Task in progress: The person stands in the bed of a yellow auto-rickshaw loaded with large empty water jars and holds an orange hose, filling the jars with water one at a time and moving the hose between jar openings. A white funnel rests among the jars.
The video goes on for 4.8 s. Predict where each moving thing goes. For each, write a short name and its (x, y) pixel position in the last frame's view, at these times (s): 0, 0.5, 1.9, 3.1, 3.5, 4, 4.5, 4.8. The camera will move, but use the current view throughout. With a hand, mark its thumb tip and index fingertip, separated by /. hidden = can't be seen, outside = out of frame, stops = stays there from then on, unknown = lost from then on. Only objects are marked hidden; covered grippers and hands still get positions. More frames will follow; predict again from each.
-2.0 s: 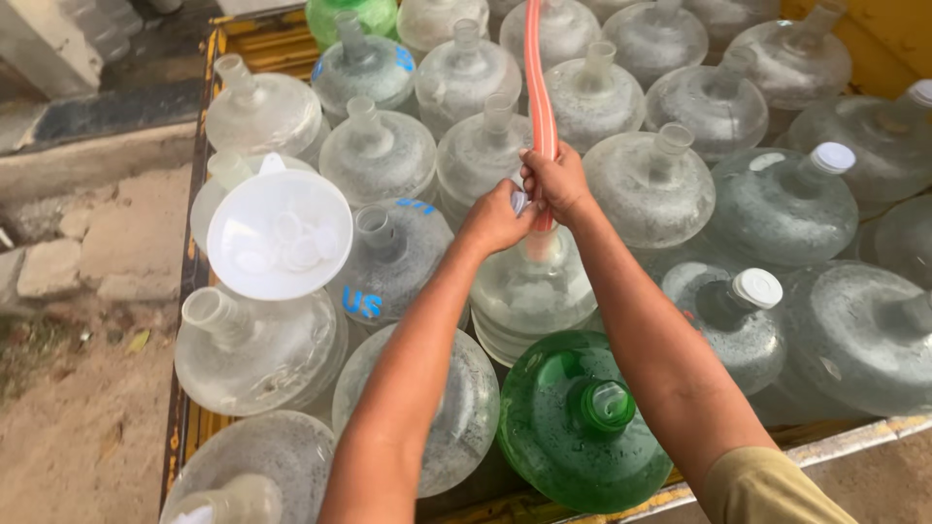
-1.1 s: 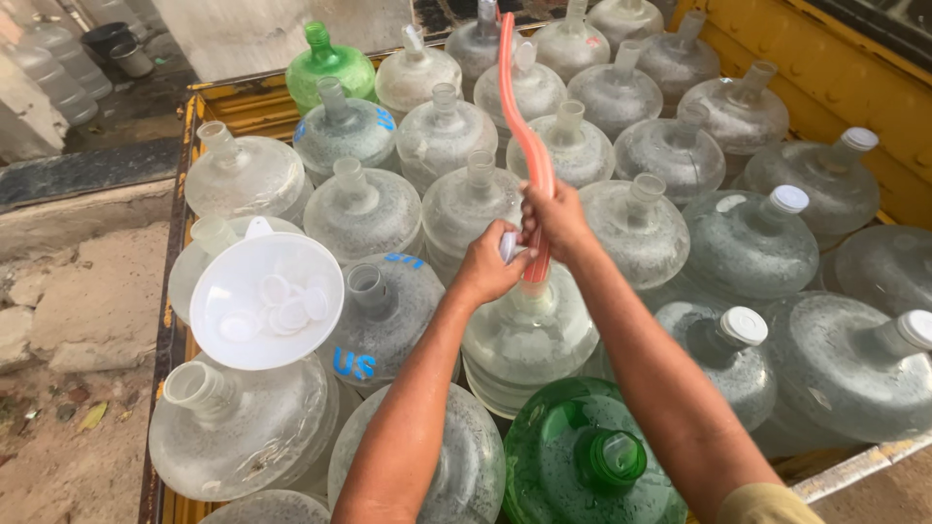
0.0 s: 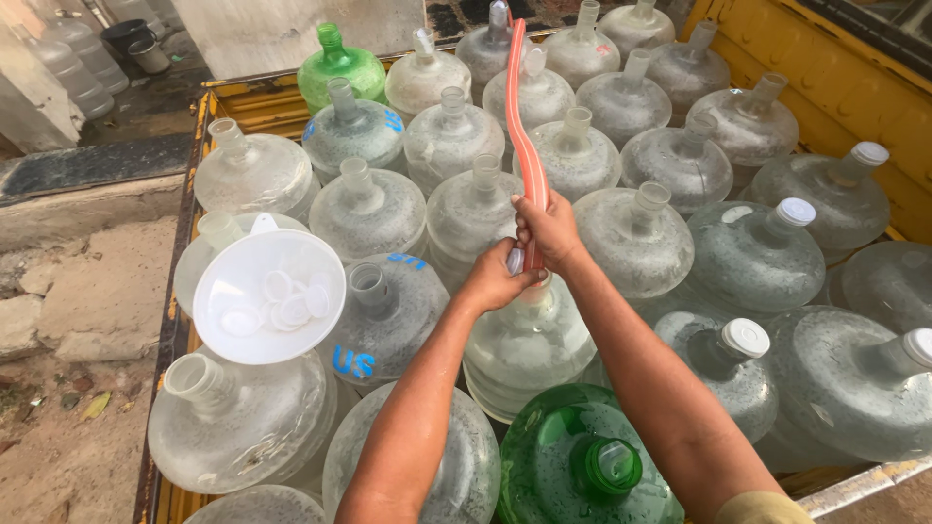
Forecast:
orange striped hose: (524, 148) (534, 186) (568, 198) (598, 189) stops
white plastic jar cap: (514, 261) (521, 303) (550, 325) (579, 313) stops
left hand: (545, 276)/(524, 254) (553, 319)/(532, 297) (589, 344)/(563, 321) (614, 332)/(587, 311) (622, 327)/(593, 306) (628, 331)/(598, 311) (620, 334)/(593, 312) (619, 334)/(591, 312)
right hand: (515, 198)/(523, 203) (522, 240)/(531, 246) (557, 262)/(565, 267) (586, 250)/(594, 256) (594, 246)/(600, 251) (598, 249)/(604, 254) (593, 252)/(599, 258) (591, 252)/(597, 257)

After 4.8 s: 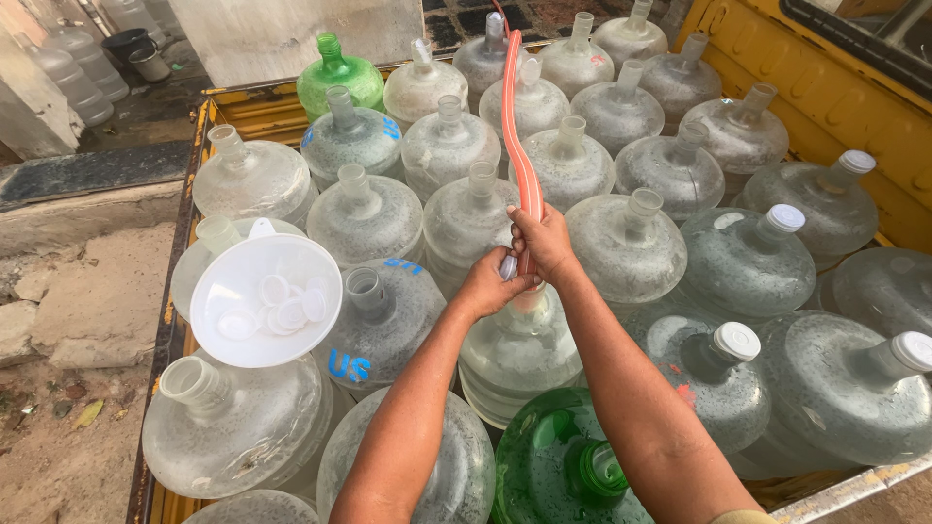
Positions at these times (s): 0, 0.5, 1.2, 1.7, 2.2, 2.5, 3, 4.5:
orange striped hose: (520, 156) (524, 142) (525, 138) (523, 138) (518, 137) (519, 127) (524, 111) (518, 106)
white plastic jar cap: (508, 266) (514, 248) (514, 246) (513, 246) (508, 244) (508, 231) (505, 209) (508, 215)
left hand: (536, 283)/(517, 267) (542, 262)/(524, 247) (544, 260)/(524, 247) (541, 259)/(521, 246) (534, 257)/(517, 241) (535, 246)/(518, 229) (535, 215)/(520, 209) (530, 221)/(514, 206)
right hand: (510, 210)/(517, 215) (517, 191)/(525, 198) (518, 191)/(525, 196) (515, 189)/(522, 196) (512, 183)/(517, 192) (523, 166)/(521, 174) (521, 156)/(522, 159) (512, 158)/(518, 163)

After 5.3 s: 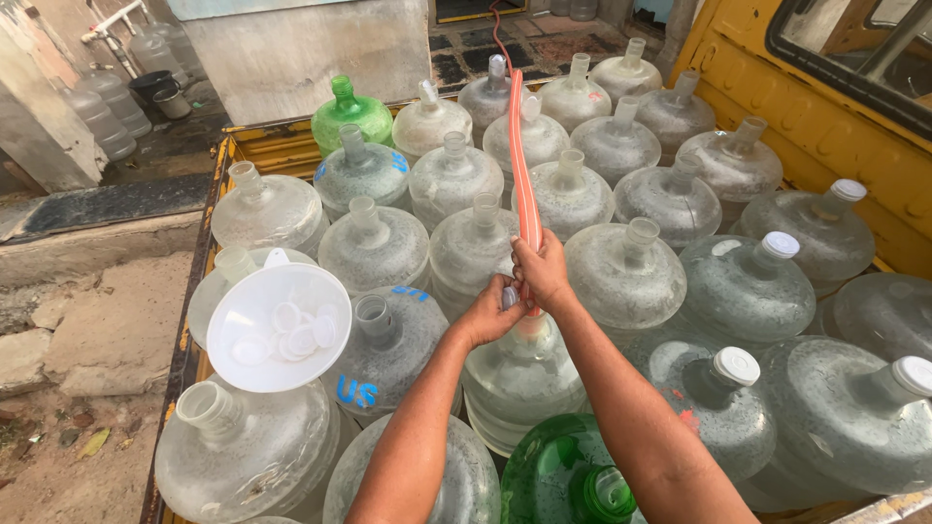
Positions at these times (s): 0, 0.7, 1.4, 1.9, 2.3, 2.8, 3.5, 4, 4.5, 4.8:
orange striped hose: (521, 182) (514, 185) (509, 189) (507, 185) (507, 182) (504, 186) (499, 187) (498, 188) stops
white plastic jar cap: (510, 295) (501, 298) (495, 304) (492, 298) (492, 294) (488, 297) (484, 297) (482, 300) (479, 301) (446, 272)
left hand: (532, 302)/(514, 283) (525, 304)/(508, 286) (521, 309)/(502, 289) (518, 306)/(500, 288) (516, 303)/(499, 285) (512, 302)/(495, 284) (509, 305)/(492, 287) (509, 307)/(491, 287) (507, 309)/(489, 290) (470, 270)/(457, 269)
right hand: (514, 238)/(521, 241) (506, 239)/(513, 244) (501, 244)/(507, 248) (500, 240)/(505, 244) (499, 237)/(505, 241) (496, 238)/(502, 242) (491, 238)/(497, 241) (490, 241)/(497, 245) stops

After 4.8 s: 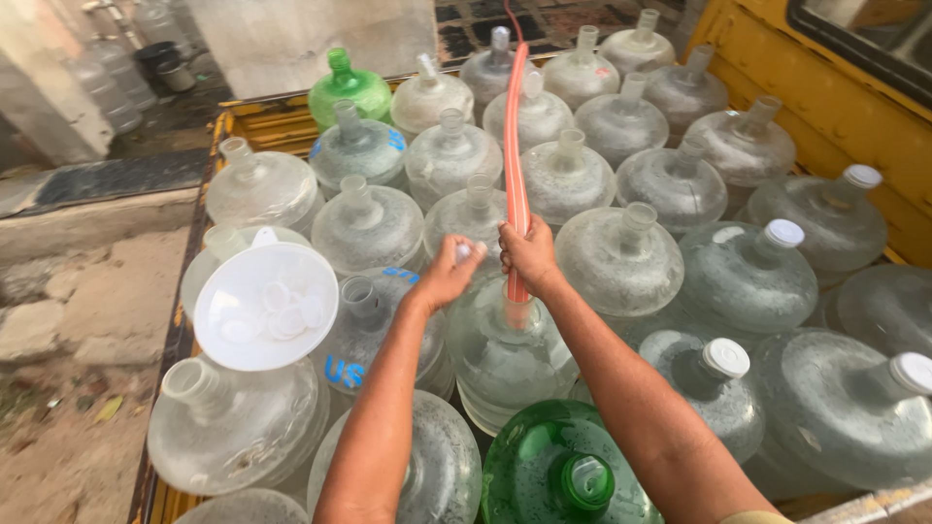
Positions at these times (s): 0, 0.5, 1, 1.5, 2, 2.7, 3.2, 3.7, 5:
orange striped hose: (513, 172) (510, 156) (618, 96) (589, 132) (558, 143) (600, 126) (588, 150) stops
white plastic jar cap: (465, 252) (546, 285) (606, 266) (606, 271) stops
left hand: (485, 250)/(472, 249) (491, 286)/(467, 286) (504, 302)/(478, 287) (489, 307)/(465, 296) (588, 194)/(567, 189) (628, 218)/(599, 218) (616, 238)/(592, 222) (621, 249)/(610, 247) (623, 261)/(615, 245)
right hand: (500, 223)/(508, 227) (489, 206)/(498, 206) (607, 117)/(607, 122) (589, 169)/(590, 169) (590, 176)/(567, 189) (588, 146)/(581, 144) (579, 183)/(581, 187) (592, 183)/(589, 186) (583, 203)/(583, 202)

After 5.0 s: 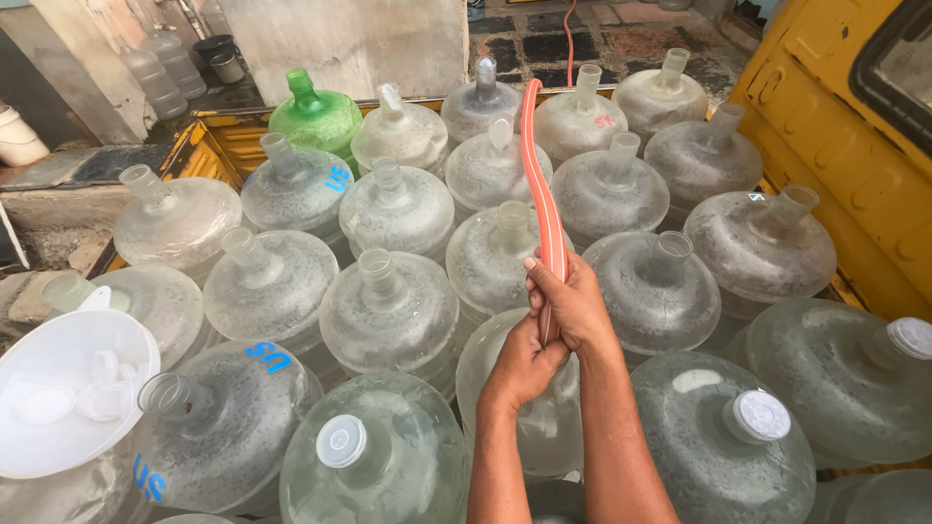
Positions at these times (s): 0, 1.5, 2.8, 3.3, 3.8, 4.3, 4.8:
orange striped hose: (543, 199) (537, 210) (530, 213) (541, 226) (553, 241) (534, 239) (528, 237)
left hand: (567, 340)/(566, 317) (567, 352)/(566, 332) (547, 367)/(553, 352) unknown
right hand: (528, 262)/(532, 258) (523, 274)/(530, 265) (516, 286)/(524, 280) unknown

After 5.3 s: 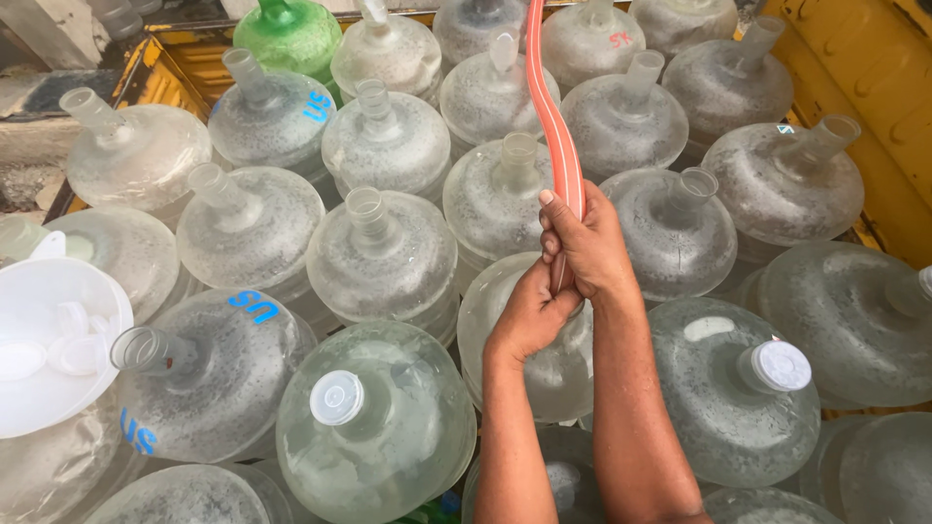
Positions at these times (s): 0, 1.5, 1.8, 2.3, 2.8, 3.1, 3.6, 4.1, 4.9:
right hand: (544, 193)/(549, 192) (540, 193)/(544, 189) (556, 165)/(557, 171) (539, 187)/(547, 181) (535, 189)/(548, 188) (536, 193)/(551, 189) stops

